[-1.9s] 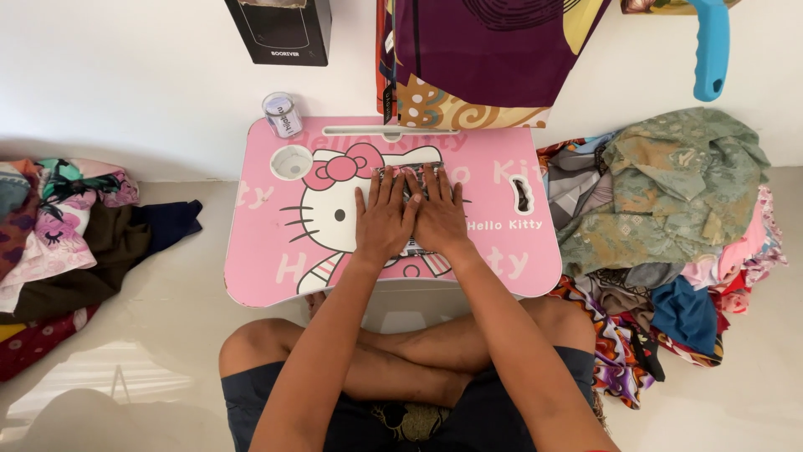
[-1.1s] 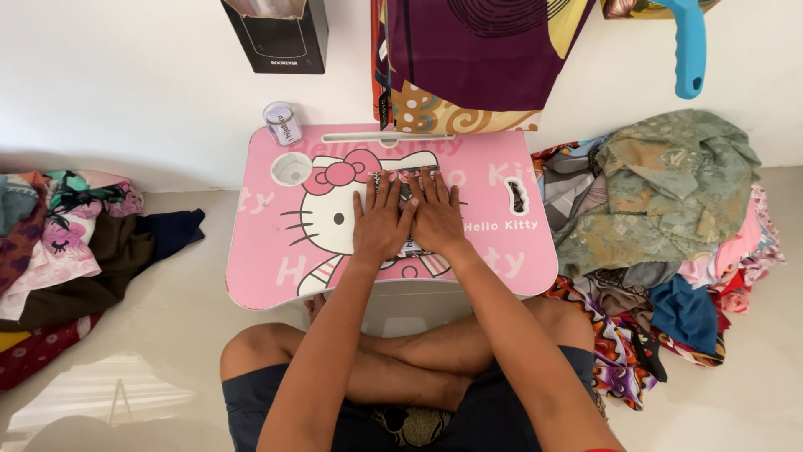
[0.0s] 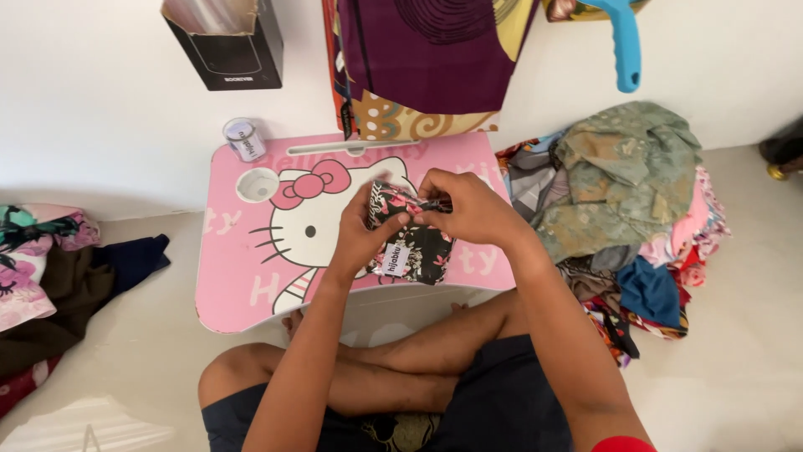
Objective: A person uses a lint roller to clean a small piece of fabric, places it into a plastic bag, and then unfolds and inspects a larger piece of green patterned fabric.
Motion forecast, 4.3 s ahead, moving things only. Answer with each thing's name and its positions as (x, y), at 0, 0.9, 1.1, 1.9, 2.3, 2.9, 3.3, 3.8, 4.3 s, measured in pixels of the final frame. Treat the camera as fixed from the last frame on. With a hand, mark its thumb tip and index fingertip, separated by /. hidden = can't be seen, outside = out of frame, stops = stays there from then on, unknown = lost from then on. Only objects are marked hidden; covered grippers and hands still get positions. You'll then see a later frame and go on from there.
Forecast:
black floral fabric in clear plastic bag: (409, 235) (577, 332) (644, 368) outside outside stops
large green patterned fabric: (621, 176) (621, 176) (621, 176) (621, 176) (621, 176) (625, 175) (632, 175) (658, 288) (380, 365)
left hand: (410, 222)/(389, 179) (547, 270)/(533, 271) (607, 302)/(595, 304) (626, 352)/(625, 336) (614, 347)/(613, 326) (514, 330)/(512, 305) (494, 330)/(489, 300) (499, 380)/(513, 352) (256, 335)/(208, 357)
right hand: (421, 224)/(424, 205) (573, 328)/(579, 312) (625, 371)/(645, 353) outside (595, 344)/(598, 325) (605, 211)/(619, 194) (595, 205)/(601, 193) (520, 442)/(513, 435) (506, 338)/(493, 309)

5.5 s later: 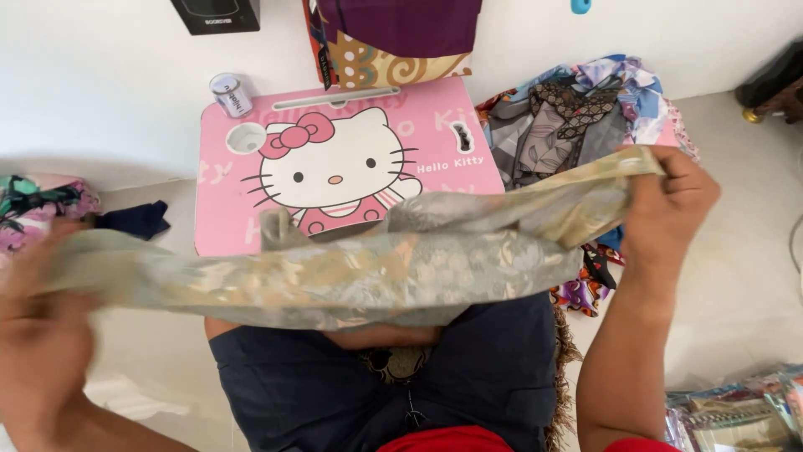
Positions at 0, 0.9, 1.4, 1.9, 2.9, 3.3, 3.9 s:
large green patterned fabric: (358, 274) (349, 241) (426, 263) (371, 265) (450, 278) (449, 289) (422, 257)
left hand: (94, 299)/(86, 253) (201, 212)/(184, 160) (264, 218)/(260, 202) (258, 173)/(262, 168) (366, 235)/(368, 203) (329, 215)/(345, 232) (400, 236)/(377, 205)
right hand: (636, 171)/(626, 149) (597, 235)/(589, 193) unknown

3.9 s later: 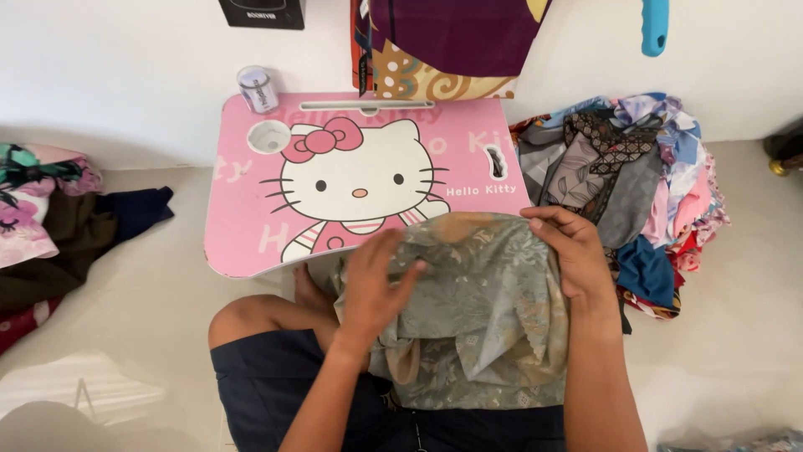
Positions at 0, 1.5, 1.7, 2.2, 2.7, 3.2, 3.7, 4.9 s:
large green patterned fabric: (470, 308) (480, 333) (489, 318) (473, 323) (464, 322) (452, 319) (427, 277) (451, 304)
left hand: (424, 264)/(403, 229) (455, 296)/(461, 278) (411, 272)/(428, 262) (416, 272)/(430, 273) (369, 261)/(396, 256) (290, 277)/(300, 256) (194, 254)/(203, 244) (389, 258)/(398, 242)
right hand: (529, 223)/(526, 212) (542, 247)/(528, 247) (606, 234)/(611, 236) (519, 280)/(528, 230) (503, 282)/(512, 302) (579, 310)/(605, 316) (627, 172)/(633, 183) (436, 278)/(449, 235)

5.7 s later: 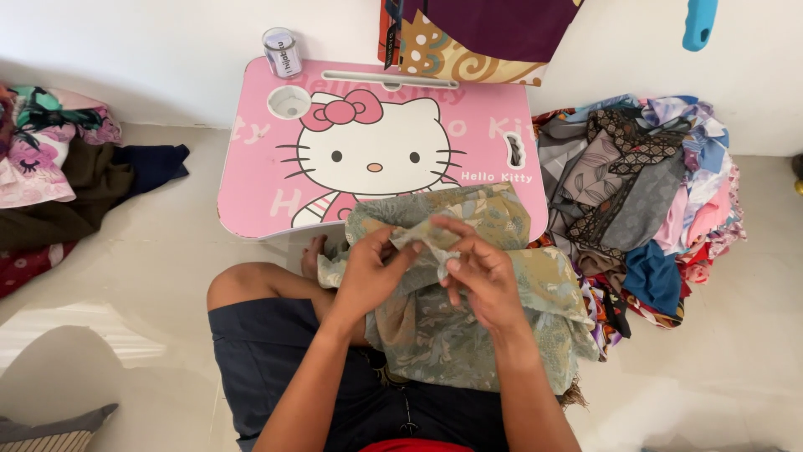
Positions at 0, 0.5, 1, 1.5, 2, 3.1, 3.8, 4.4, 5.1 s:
left hand: (417, 242)/(414, 235) (405, 275)/(399, 255) (384, 245)/(368, 223) (433, 250)/(426, 236) (406, 246)/(405, 234) (403, 219)/(405, 207) (417, 233)/(425, 225) (435, 244)/(430, 234) (429, 232)/(427, 207)
right hand: (450, 257)/(447, 259) (484, 216)/(484, 215) (520, 209)/(519, 212) (471, 241)/(470, 239) (479, 234)/(481, 238) (449, 256)/(449, 247) (439, 226)/(442, 217) (443, 226)/(442, 216) (478, 169)/(483, 167)

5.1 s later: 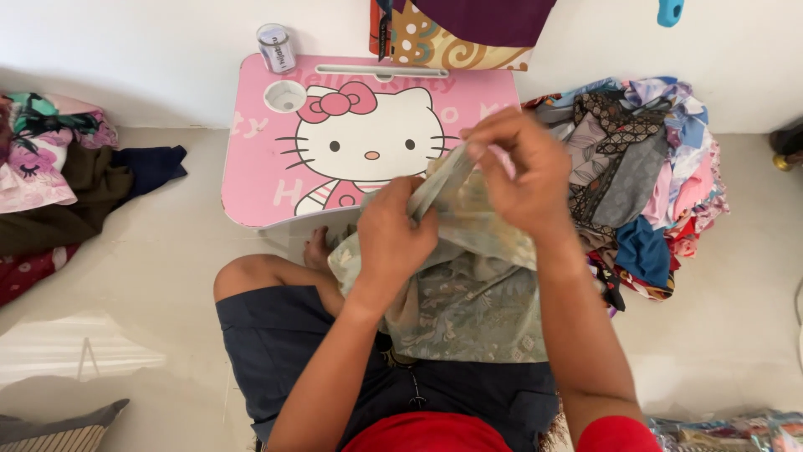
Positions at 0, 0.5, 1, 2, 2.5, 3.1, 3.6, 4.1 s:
large green patterned fabric: (458, 270) (480, 214) (484, 209) (441, 301) (446, 305) (452, 323) (484, 340) (534, 372)
left hand: (427, 211)/(424, 187) (334, 197)/(346, 188) (319, 211)/(319, 165) (506, 241)/(527, 234) (523, 243)/(529, 241) (535, 258)/(550, 259) (486, 276)/(492, 263) (501, 330)/(485, 311)

